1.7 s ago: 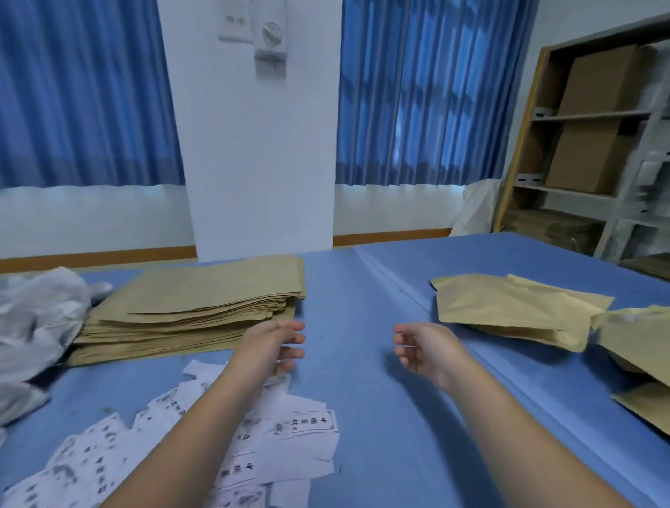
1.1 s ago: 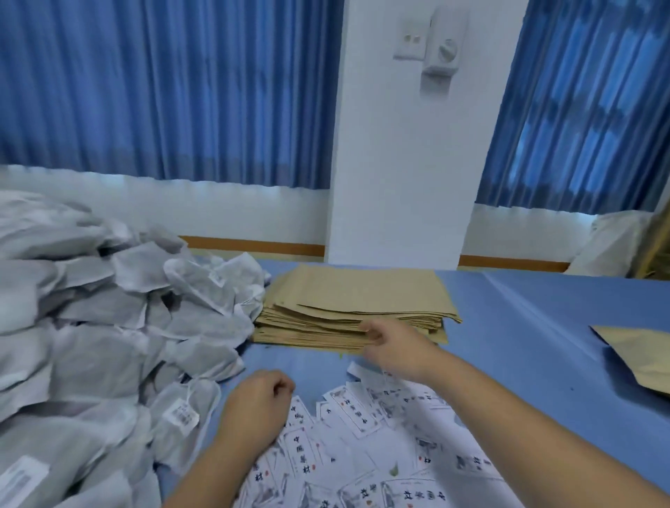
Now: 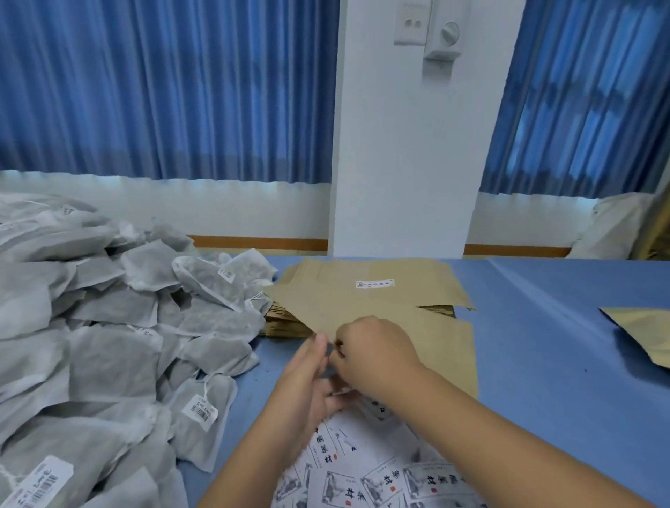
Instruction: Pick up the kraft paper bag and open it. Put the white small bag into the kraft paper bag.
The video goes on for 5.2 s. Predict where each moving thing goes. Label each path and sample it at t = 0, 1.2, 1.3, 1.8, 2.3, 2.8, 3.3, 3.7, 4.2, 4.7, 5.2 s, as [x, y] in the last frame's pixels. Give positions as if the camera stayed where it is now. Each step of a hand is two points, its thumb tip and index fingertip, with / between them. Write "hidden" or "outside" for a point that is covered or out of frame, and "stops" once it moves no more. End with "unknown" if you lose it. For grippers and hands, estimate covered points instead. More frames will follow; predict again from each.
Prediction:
kraft paper bag: [403, 330] [368, 320] [363, 311] [356, 310] [355, 311] [357, 316] [364, 314] [384, 302] [336, 310] [364, 310] [392, 309]
bunch of small white sachets: [207, 388] [207, 388] [207, 388] [207, 388] [207, 388] [207, 388] [207, 388] [207, 388] [207, 388] [207, 388] [215, 374]
left hand: [327, 335]/[345, 337] [336, 334]/[363, 343] [349, 343]/[352, 330] [323, 331]/[334, 330] [332, 336]/[341, 329] [315, 355]/[335, 352] [331, 363]/[336, 352] [332, 356]/[344, 358] [307, 364]/[312, 360] [309, 361]/[312, 364] [276, 387]/[245, 339]
right hand: [333, 340]/[344, 346] [377, 396]/[360, 339] [360, 361]/[342, 301] [324, 351]/[311, 339] [331, 351]/[326, 342] [329, 355]/[338, 370] [326, 341]/[330, 358] [317, 342]/[323, 358] [309, 361]/[317, 363] [349, 324]/[337, 316] [353, 326]/[342, 321]

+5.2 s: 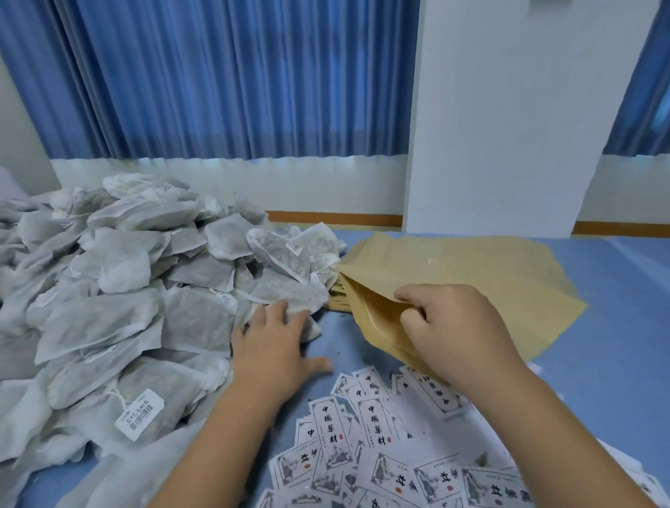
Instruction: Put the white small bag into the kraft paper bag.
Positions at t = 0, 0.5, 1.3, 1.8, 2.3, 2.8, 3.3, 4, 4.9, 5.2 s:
kraft paper bag: [466, 293] [479, 295] [489, 302] [488, 309] [492, 312] [487, 318] [465, 333] [433, 347] [443, 346] [451, 343]
bunch of small white sachets: [277, 340] [280, 357] [393, 345] [391, 345] [398, 332] [406, 332] [384, 338] [355, 377] [365, 369] [367, 365]
small white sachet with barcode tag: [147, 400] [147, 400] [147, 400] [147, 400] [147, 400] [147, 400] [147, 400] [150, 482] [197, 465] [251, 365]
left hand: [335, 360]/[307, 311] [283, 379]/[288, 336] [391, 354]/[411, 314] [401, 314]/[390, 322] [410, 326]/[402, 305] [411, 342]/[410, 318] [398, 349]/[395, 329] outside/[200, 366] [186, 478]/[210, 399] [244, 392]/[238, 349]
right hand: [415, 309]/[403, 302] [422, 309]/[410, 302] [422, 304]/[418, 320] [409, 306]/[380, 274] [408, 301]/[385, 274] [414, 299]/[388, 278] [395, 316]/[367, 291] [360, 352]/[324, 330] [382, 329]/[348, 303] [389, 327]/[352, 299]

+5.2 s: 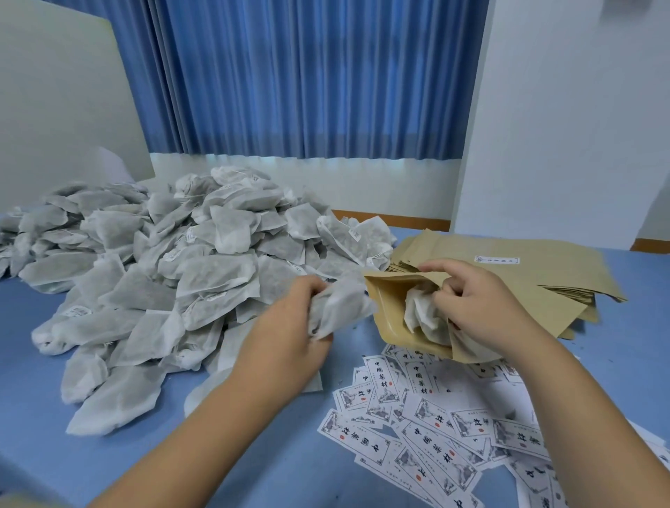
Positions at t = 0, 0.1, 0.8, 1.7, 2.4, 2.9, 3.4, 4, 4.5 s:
kraft paper bag: [492, 309] [496, 307] [517, 300] [526, 273] [536, 325] [538, 320] [559, 311] [519, 286] [443, 279]
small white sachet with barcode tag: [337, 306] [371, 301] [432, 310] hidden [429, 325] hidden hidden [443, 294] [422, 300]
left hand: [330, 324]/[333, 289] [362, 319]/[367, 283] [430, 328]/[424, 295] [432, 304]/[435, 305] [433, 327]/[437, 335] [469, 329]/[481, 325] [506, 332]/[512, 338] [451, 305]/[438, 262] [415, 299]/[405, 282]
right hand: [440, 295]/[413, 269] [443, 292]/[415, 268] [441, 285]/[418, 264] [443, 280]/[426, 260] [473, 381]/[458, 312] [524, 363]/[491, 315] [563, 354]/[528, 308] [544, 309]/[513, 282] [513, 329]/[495, 293]

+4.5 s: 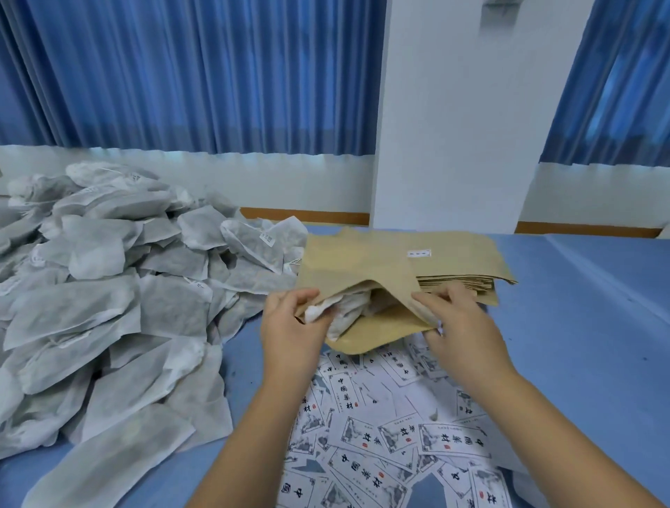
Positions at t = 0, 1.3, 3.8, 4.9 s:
kraft paper bag: [361, 283] [379, 279] [359, 282] [361, 273]
small white sachet: [110, 459] [110, 459] hidden [314, 300]
left hand: [333, 307]/[321, 290] [342, 327]/[346, 340] [335, 322]/[333, 310] [343, 322]/[343, 314]
right hand: [430, 327]/[411, 291] [350, 319]/[342, 291] unknown

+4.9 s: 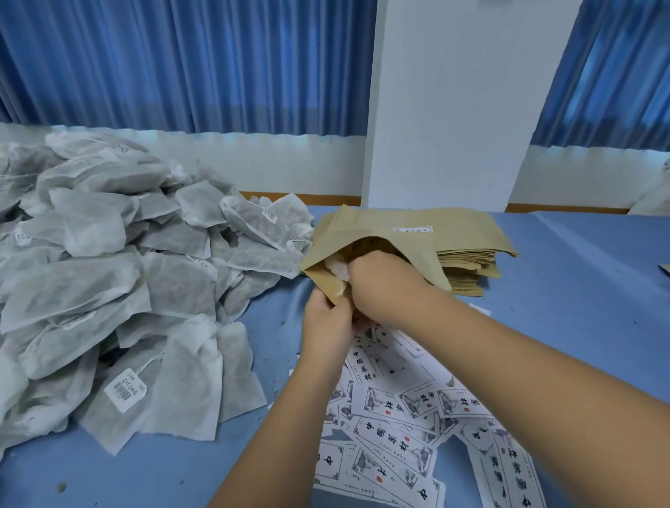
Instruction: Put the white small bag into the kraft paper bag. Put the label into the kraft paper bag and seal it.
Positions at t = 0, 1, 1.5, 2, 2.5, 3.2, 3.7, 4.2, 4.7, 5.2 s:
kraft paper bag: [375, 246] [371, 248] [383, 258] [382, 260] [389, 263] [383, 248] [385, 248] [380, 256] [379, 270] [381, 276]
small white sachet: [340, 269] [363, 261] [374, 257] [373, 259] [378, 262] hidden hidden [374, 257] hidden hidden
white paper label: hidden hidden [449, 368] [455, 379] [450, 377] [364, 282] [370, 275] [376, 269] hidden hidden
left hand: [358, 295]/[357, 288] [372, 299]/[374, 283] [370, 296]/[371, 287] [369, 303]/[371, 294] [376, 308]/[379, 298] [381, 309]/[383, 291] [382, 307]/[369, 275] [368, 306]/[368, 283] [356, 260]/[384, 278] [361, 318]/[360, 305]
right hand: [368, 283]/[364, 294] [368, 271]/[359, 276] [442, 387]/[420, 365] [455, 391]/[441, 388] [454, 353]/[442, 348] [366, 275]/[363, 273] [369, 284]/[357, 283] [432, 260]/[443, 211] [439, 315]/[404, 297] [434, 296]/[435, 283]

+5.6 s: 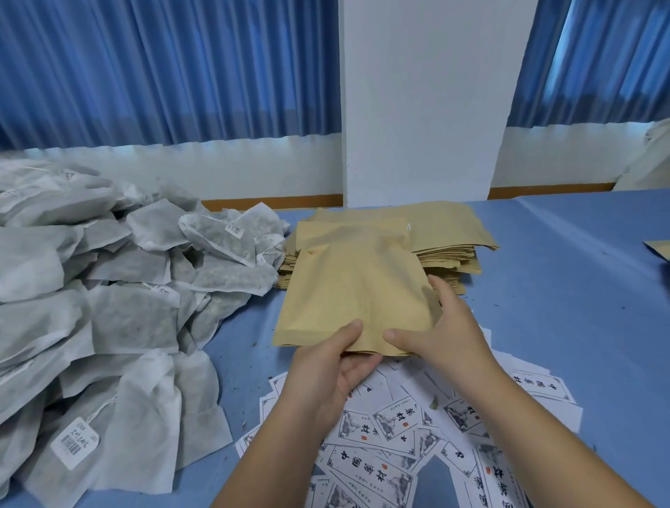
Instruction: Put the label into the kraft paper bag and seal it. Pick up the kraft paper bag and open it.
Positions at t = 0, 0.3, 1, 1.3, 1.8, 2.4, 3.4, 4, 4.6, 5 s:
kraft paper bag: [356, 288] [352, 288] [357, 285] [358, 284] [358, 287] [358, 290] [373, 284] [532, 256] outside outside
left hand: [365, 328]/[361, 325] [363, 330]/[357, 325] [326, 312]/[331, 328] [299, 307]/[310, 335] [356, 318]/[368, 348] [379, 318]/[389, 349] [358, 311]/[360, 314] [550, 303]/[550, 301] [551, 295]/[562, 293] [344, 293]/[359, 292]
right hand: [381, 336]/[421, 274] [402, 319]/[401, 320] [404, 323]/[412, 339] [407, 314]/[409, 327] [415, 296]/[407, 309] [386, 314]/[391, 340] [418, 315]/[411, 314] [604, 304]/[599, 285] [661, 336]/[662, 337] [456, 284]/[452, 285]

